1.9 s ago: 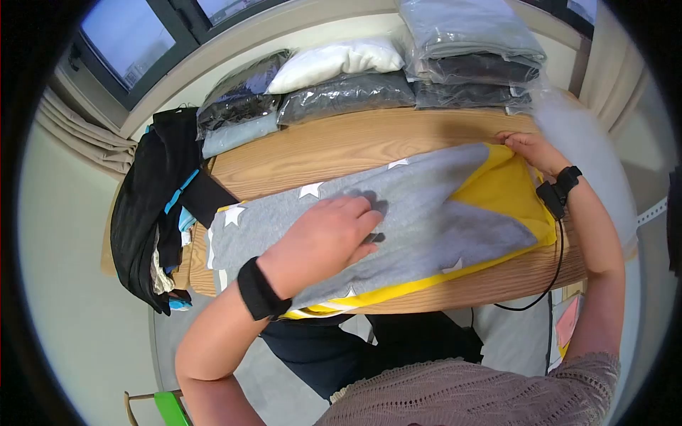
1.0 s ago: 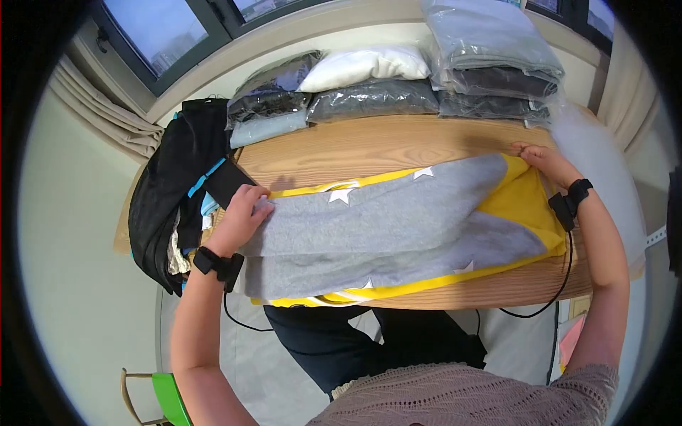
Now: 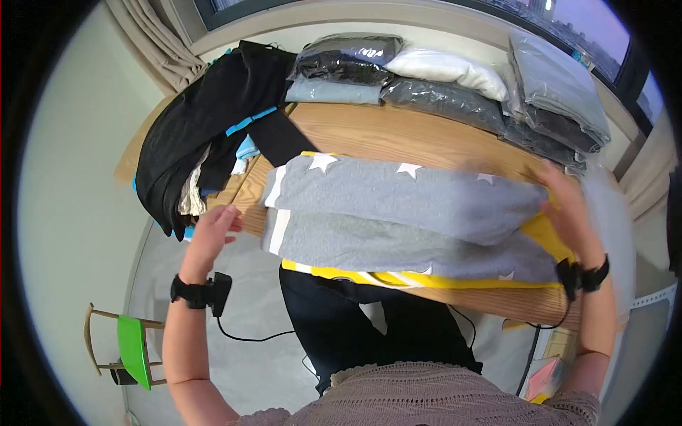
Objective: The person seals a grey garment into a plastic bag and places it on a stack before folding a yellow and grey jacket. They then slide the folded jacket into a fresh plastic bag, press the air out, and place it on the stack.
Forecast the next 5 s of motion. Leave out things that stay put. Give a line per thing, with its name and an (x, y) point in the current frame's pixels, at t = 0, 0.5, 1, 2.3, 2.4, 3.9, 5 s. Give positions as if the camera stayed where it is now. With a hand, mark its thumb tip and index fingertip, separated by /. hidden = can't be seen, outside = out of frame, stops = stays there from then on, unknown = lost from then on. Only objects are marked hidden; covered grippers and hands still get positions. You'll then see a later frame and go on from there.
yellow and grey jacket: (410, 222) (444, 235) (423, 245) (460, 246) (465, 243) (530, 249) (530, 248)
left hand: (232, 206)/(240, 216) (270, 253)/(286, 253) (307, 258)/(321, 259) (300, 224)/(312, 216) (311, 215)/(321, 209) (468, 320)/(501, 285) (470, 314)/(508, 278)
right hand: (543, 205)/(539, 174) (465, 272)/(472, 234) (465, 264)/(481, 235) (408, 299)/(424, 258) (411, 299)/(425, 256) (525, 334)/(513, 334) (557, 248)/(560, 240)

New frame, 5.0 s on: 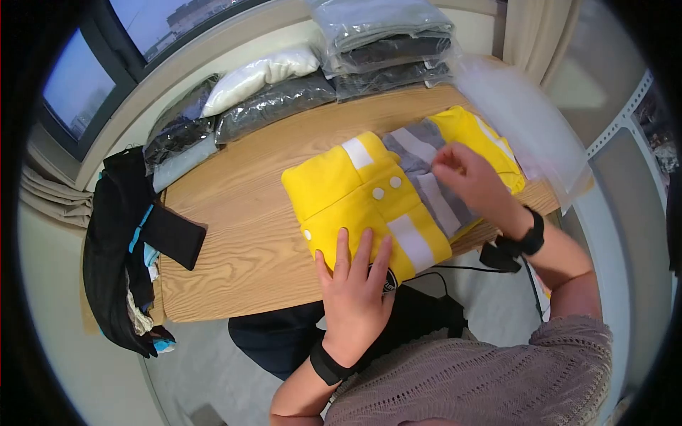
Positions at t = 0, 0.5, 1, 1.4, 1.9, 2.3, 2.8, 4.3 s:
yellow and grey jacket: (400, 194) (406, 198) (403, 194) (393, 193) (405, 197) (389, 214) (445, 176) (429, 184)
left hand: (380, 291)/(388, 240) (395, 274)/(423, 237) (399, 277)/(426, 247) (406, 278)/(425, 245) (316, 261)/(303, 240) (310, 261)/(323, 234) (453, 196)/(449, 139) (403, 250)/(427, 189)
right hand: (434, 173)/(437, 160) (435, 210)/(435, 172) (399, 160)/(405, 146) (378, 158)/(373, 147) (406, 230)/(391, 193) (389, 242)/(379, 199) (405, 226)/(410, 190) (403, 252)/(393, 240)

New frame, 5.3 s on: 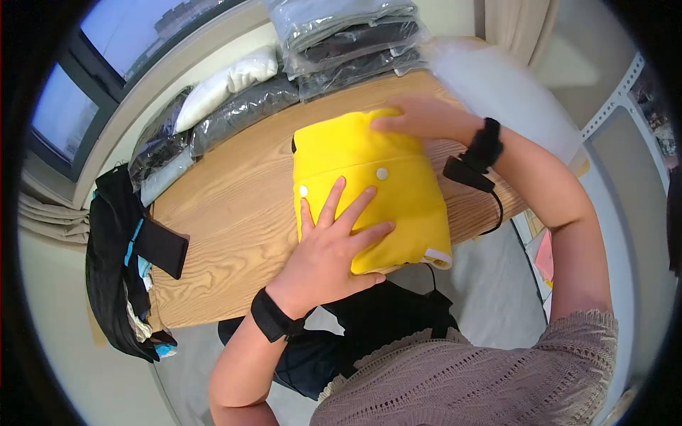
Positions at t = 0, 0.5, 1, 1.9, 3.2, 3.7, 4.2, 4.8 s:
yellow and grey jacket: (371, 192) (367, 195) (359, 191) (292, 231) (313, 208) (305, 205) (301, 201) (296, 196)
left hand: (376, 275)/(387, 231) (307, 192)/(318, 167) (337, 175)/(345, 152) (301, 302)/(295, 252) (321, 279)/(306, 240) (315, 280)/(312, 236) (327, 279)/(331, 235) (325, 287)/(347, 246)
right hand: (377, 127)/(388, 120) (384, 218)/(372, 161) (381, 222)/(376, 155) (364, 245)/(333, 226) (342, 271)/(342, 264) (336, 275)/(335, 269) (341, 288)/(338, 282) (390, 212)/(348, 194)

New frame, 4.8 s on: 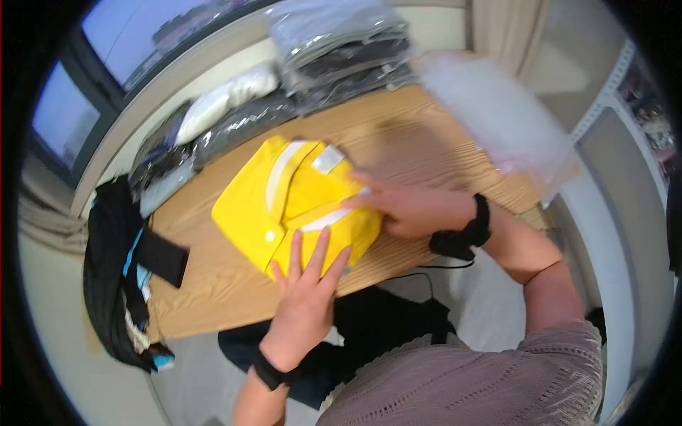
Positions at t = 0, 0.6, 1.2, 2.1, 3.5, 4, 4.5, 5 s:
yellow and grey jacket: (298, 206) (334, 157) (328, 162) (313, 174) (404, 198) (352, 278) (333, 307) (294, 243)
clear plastic bag: hidden (500, 107) (511, 23) (231, 248) (204, 273) (201, 275) (192, 273) (182, 281)
left hand: (327, 294)/(348, 252) (356, 261)/(373, 202) unknown
right hand: (388, 220)/(348, 203) (503, 135)/(511, 132) (537, 73)/(529, 76) (308, 259)/(287, 224) (462, 201)/(443, 185) (415, 255)/(383, 248) (382, 267)/(362, 268) (326, 217)/(312, 220)

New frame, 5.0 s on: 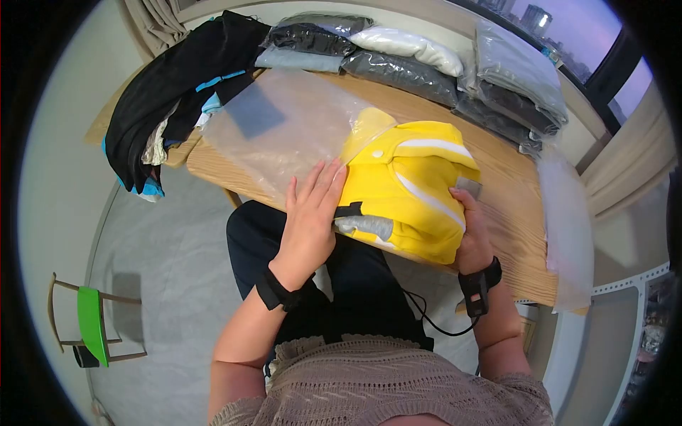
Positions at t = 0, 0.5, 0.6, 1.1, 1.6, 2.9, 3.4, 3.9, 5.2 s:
yellow and grey jacket: (407, 186) (395, 184) (387, 187) (390, 166) (383, 158) (324, 194) (308, 203) (300, 207) (343, 200)
clear plastic bag: (296, 130) (289, 134) (290, 137) (276, 137) (266, 133) (252, 123) (281, 111) (283, 110) (312, 112)
left hand: (319, 217)/(345, 170) (309, 207)/(303, 186) (308, 207)/(295, 197) (317, 201)/(310, 193) (317, 183)/(314, 173) (236, 224)/(240, 215) (254, 237)/(262, 222) (245, 237)/(252, 221) (260, 171)/(272, 187)
right hand: (449, 190)/(429, 184) (448, 203)/(446, 189) (452, 203)/(486, 167) (351, 201)/(329, 184) (341, 165)/(338, 151) (378, 179)/(379, 158) (358, 150)/(363, 153) (350, 162)/(351, 165) (329, 257)/(296, 227)

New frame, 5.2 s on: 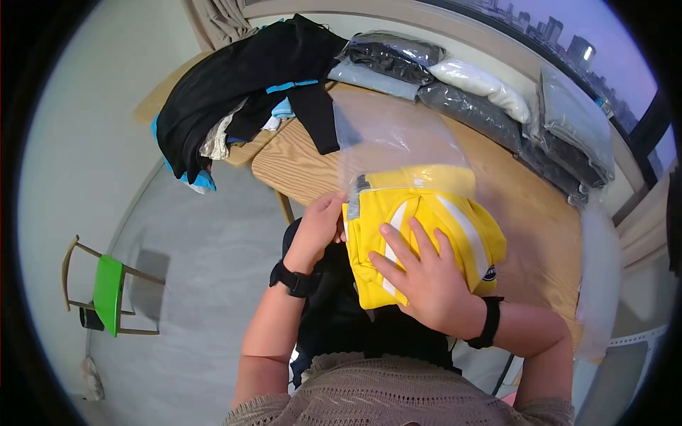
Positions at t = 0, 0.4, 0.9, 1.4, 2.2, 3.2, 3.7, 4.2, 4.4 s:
yellow and grey jacket: (421, 236) (420, 230) (415, 209) (418, 218) (420, 225) (427, 234) (441, 230) (348, 210) (324, 222)
clear plastic bag: (400, 144) (394, 143) (380, 146) (392, 145) (398, 143) (402, 148) (444, 149) (444, 113) (431, 95)
left hand: (340, 192)/(349, 210) (342, 198)/(345, 212) (341, 210)/(342, 220) (338, 208)/(343, 227) (342, 207)/(349, 220) (347, 216)/(354, 217) (397, 308)/(426, 220) (363, 288)/(358, 250) (352, 283)/(351, 244)
right hand: (401, 289)/(378, 258) (399, 290)/(383, 247) (402, 267)/(378, 226) (479, 178)/(473, 180) (466, 185)/(450, 189) (487, 228)/(470, 217) (485, 217)/(458, 203) (411, 190)/(403, 181) (394, 185)/(397, 180)

